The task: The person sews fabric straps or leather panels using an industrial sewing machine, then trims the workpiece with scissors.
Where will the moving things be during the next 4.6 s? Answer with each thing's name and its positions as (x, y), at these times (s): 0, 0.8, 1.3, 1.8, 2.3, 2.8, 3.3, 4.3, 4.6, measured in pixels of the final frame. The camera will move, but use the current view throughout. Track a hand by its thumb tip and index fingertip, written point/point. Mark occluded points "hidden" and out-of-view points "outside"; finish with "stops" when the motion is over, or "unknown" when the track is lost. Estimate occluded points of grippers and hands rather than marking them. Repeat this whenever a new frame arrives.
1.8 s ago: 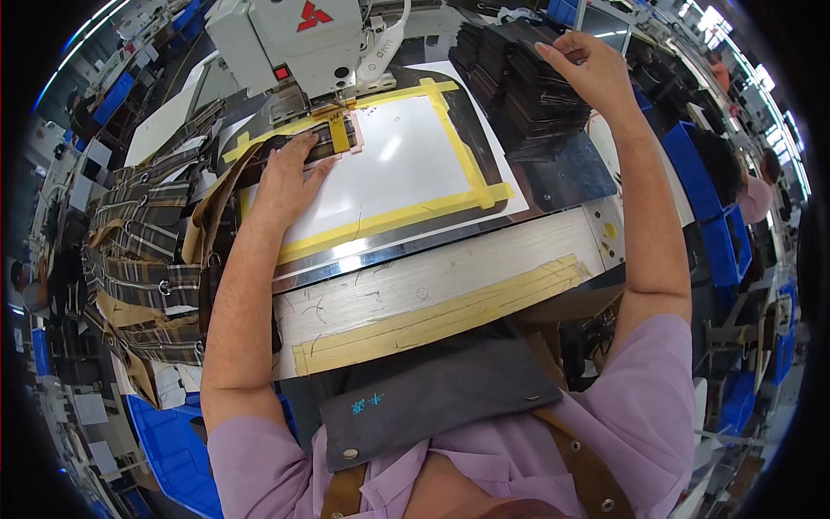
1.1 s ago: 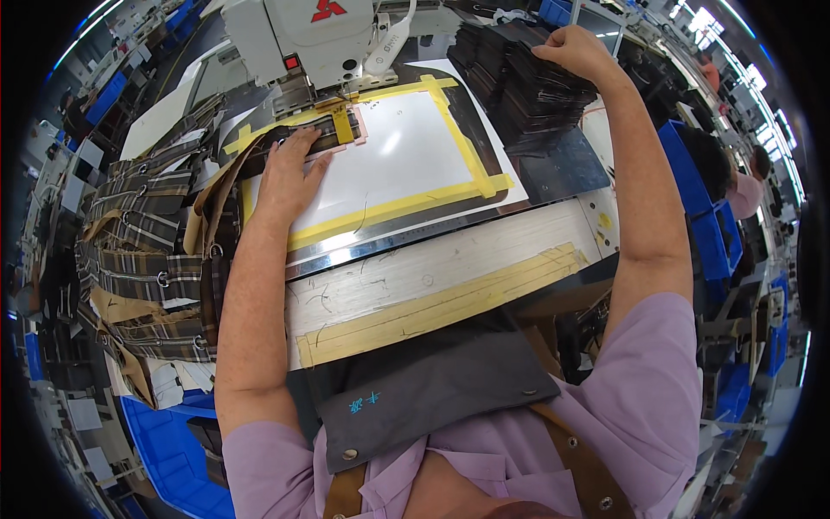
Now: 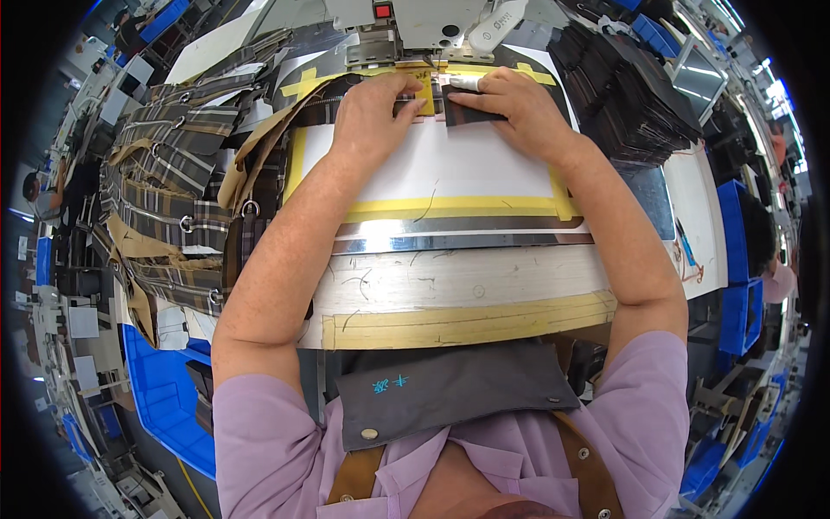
brown plaid strap with metal rings: (283, 114) (299, 106) (296, 107) (295, 108) (302, 92) (309, 78) (301, 89) (262, 125) (288, 159)
dark plaid panel: (477, 106) (466, 99) (473, 93) (470, 88) (473, 68) (476, 60) (476, 75) hidden hidden
left hand: (424, 109)/(413, 95) (444, 143)/(435, 106) (451, 141)/(441, 108) (452, 135)/(442, 100) (453, 117)/(429, 86) (426, 97)/(414, 79) (395, 82)/(376, 71) (176, 55)/(178, 54) (186, 124)/(179, 125)
right hand: (496, 120)/(456, 98) (467, 103)/(439, 96) (482, 97)/(449, 86) (476, 88)/(449, 83) (495, 62)/(468, 59) (496, 62)/(473, 55) (496, 92)/(457, 78) (415, 157)/(398, 146) (424, 187)/(415, 155)

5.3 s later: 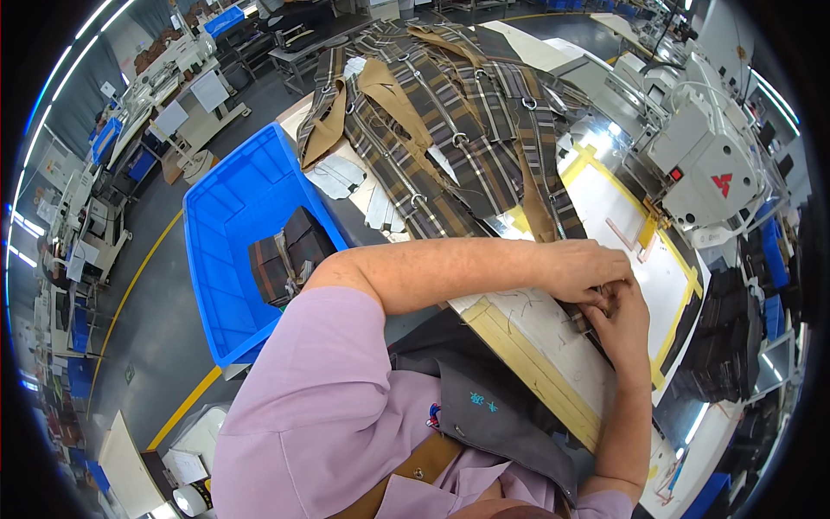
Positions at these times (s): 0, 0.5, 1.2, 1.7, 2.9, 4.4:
brown plaid strap with metal rings: (545, 188) (553, 186) (565, 165) (578, 155) (578, 158) (582, 160)
left hand: (603, 304)/(623, 281) (607, 261)/(593, 226) (621, 233)/(609, 216) (628, 217)/(619, 198) (625, 211)/(622, 198) (645, 258)/(648, 237)
right hand: (584, 303)/(609, 288) (638, 278)/(646, 284) (636, 279)/(643, 264) (635, 265)/(642, 249) (637, 262)/(643, 250) (759, 334)/(766, 321)

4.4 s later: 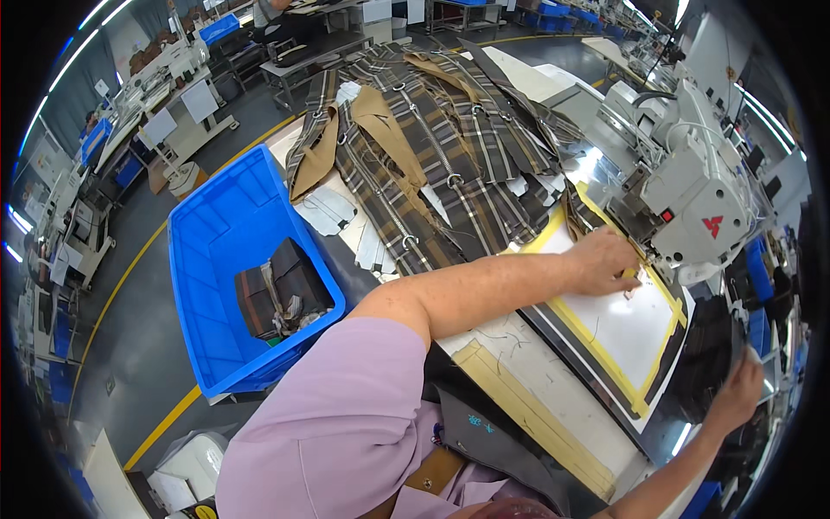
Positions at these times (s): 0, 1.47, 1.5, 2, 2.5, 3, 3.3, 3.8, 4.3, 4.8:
brown plaid strap with metal rings: (573, 197) (570, 194) (570, 195) (569, 195) (568, 196) (562, 193) (571, 204) (573, 197) (571, 188) (577, 179)
dark plaid panel: (729, 340) (640, 291) (640, 292) (639, 292) (638, 291) (638, 291) (650, 287) (655, 287) (656, 277) (660, 270)
left hand: (632, 294)/(634, 272) (610, 295)/(631, 272) (610, 296)/(632, 273) (609, 302)/(624, 284) (609, 302)/(622, 283) (606, 303)/(624, 287) (618, 310)/(630, 295) (619, 308)/(633, 295) (618, 294)/(621, 264) (624, 280)/(625, 257)
right hand: (743, 359)/(750, 347) (638, 300)/(632, 279) (638, 300)/(632, 279) (639, 295)/(633, 276) (639, 294)/(632, 277) (640, 304)/(634, 285) (648, 304)/(640, 279) (651, 302)/(644, 278) (656, 287)/(651, 268) (658, 279)/(659, 264)

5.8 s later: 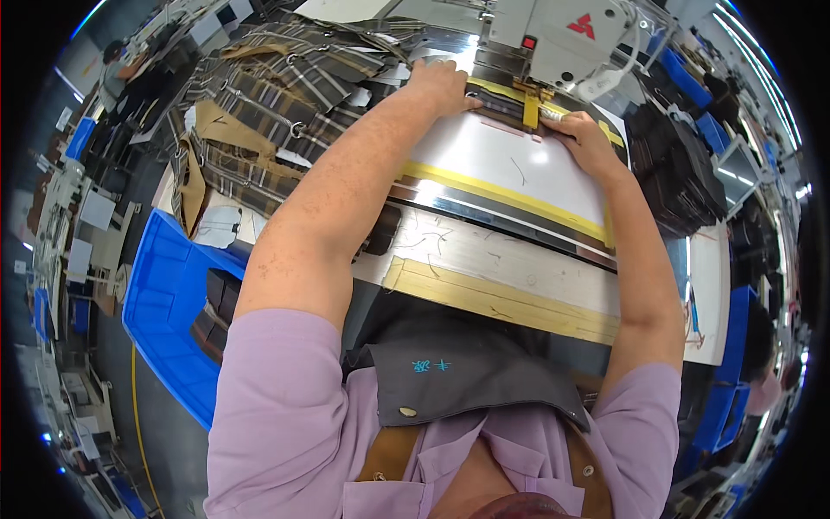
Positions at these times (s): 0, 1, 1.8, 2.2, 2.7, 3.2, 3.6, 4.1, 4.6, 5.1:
brown plaid strap with metal rings: (421, 71) (416, 70) (440, 101) (453, 106) (450, 116) (495, 142) (500, 147) (455, 113) (458, 130) (466, 137)
dark plaid panel: (558, 127) (553, 127) (553, 177) (582, 212) (605, 146) (576, 277) (511, 281) (507, 185) (504, 181) (509, 193)
blue-handled thread snips: (693, 309) (693, 309) (693, 309) (693, 309) (693, 309) (686, 306) (691, 309) (641, 294) (563, 265) (559, 278)
left hand: (479, 105)/(457, 81) (473, 107)/(451, 81) (473, 204)/(475, 156) (552, 222)/(558, 184) (569, 192)/(563, 170) (532, 220)/(550, 212) (527, 262)/(531, 251) (536, 242)/(527, 233) (530, 228)/(540, 230) (531, 225)/(534, 226)
right hand: (556, 137)/(543, 119) (554, 138)/(541, 122) (557, 181)/(540, 167) (586, 215)/(578, 196) (633, 246)/(636, 224) (682, 319)/(691, 310) (690, 317)/(692, 311) (646, 306)/(645, 290) (545, 268)/(557, 243) (535, 274)/(550, 247)

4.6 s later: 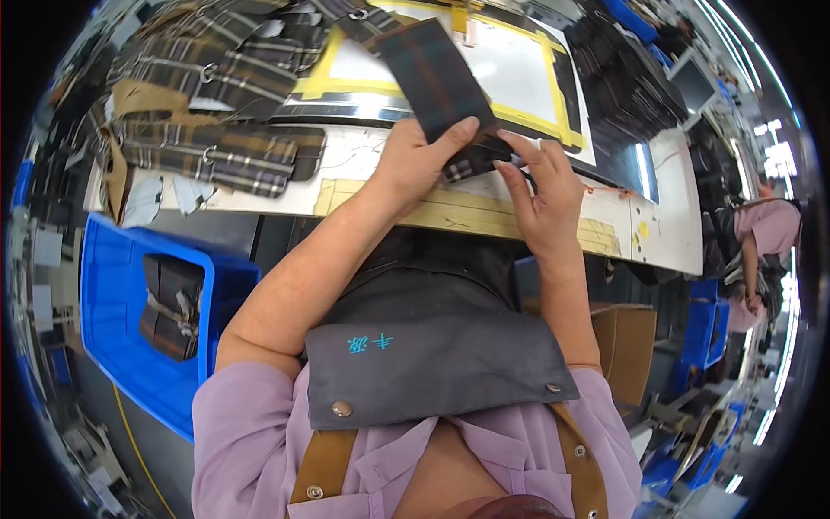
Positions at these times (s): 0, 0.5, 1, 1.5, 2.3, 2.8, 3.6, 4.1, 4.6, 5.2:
brown plaid strap with metal rings: (376, 32) (386, 38) (386, 32) (386, 24) (441, 58) (443, 57) (443, 43) (420, 53) (425, 63) (423, 54)
dark plaid panel: (434, 78) (442, 91) (444, 83) (437, 88) (425, 118) (421, 117) (428, 100) (459, 100) (469, 102) (458, 101)
blue-handled thread snips: (516, 158) (516, 175) (519, 170) (521, 169) (527, 167) (529, 166) (538, 172) (530, 174) stops
left hand: (472, 122)/(484, 127) (472, 119)/(477, 125) (488, 156)/(491, 149) (491, 161)/(477, 172) (491, 178)/(484, 174) (492, 177)/(487, 168) (474, 160)/(476, 154) (486, 160)/(482, 149) (484, 157)/(481, 149) (483, 150)/(479, 139)
right hand: (497, 167)/(506, 136) (487, 177)/(498, 142) (491, 176)/(513, 157) (495, 175)/(516, 159) (499, 168)/(523, 155) (501, 167)/(524, 154) (504, 172)/(523, 156) (497, 165)/(495, 157) (501, 166)/(510, 155) (503, 173)/(523, 154)

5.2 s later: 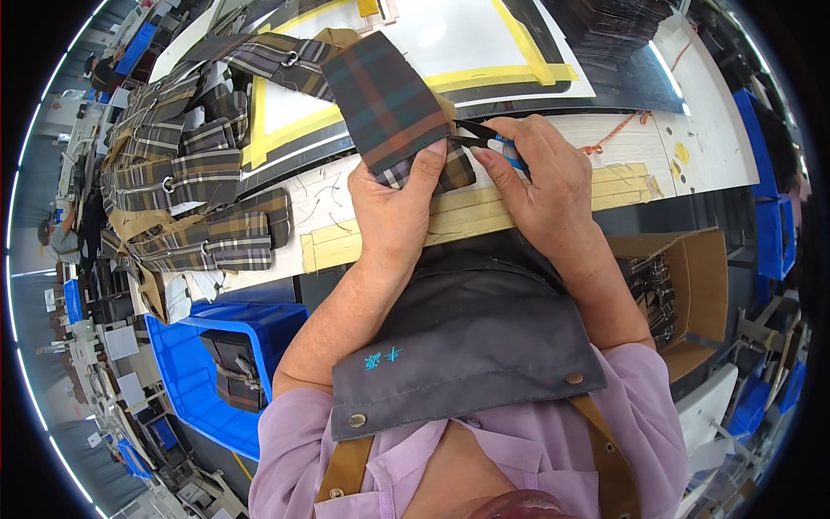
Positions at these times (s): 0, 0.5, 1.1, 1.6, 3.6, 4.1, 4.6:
brown plaid strap with metal rings: (318, 75) (317, 75) (314, 78) (355, 78) (366, 90) stops
dark plaid panel: (385, 101) (388, 98) (384, 97) (430, 109) (442, 101) (448, 105) (447, 110)
blue-handled thread snips: (499, 145) (494, 146) (494, 142) (519, 160) (511, 163) stops
left hand: (438, 142)/(432, 129) (448, 151)/(439, 136) (449, 156)/(444, 142) (469, 175)/(466, 156) (455, 171)/(469, 170) (460, 178)/(469, 176) (462, 180)/(469, 179)
right hand: (477, 156)/(492, 124) (469, 159)/(485, 127) (473, 155)/(487, 130) (467, 171)/(483, 142) (474, 170)/(501, 152) (474, 179)/(499, 156) (476, 175)/(495, 155)

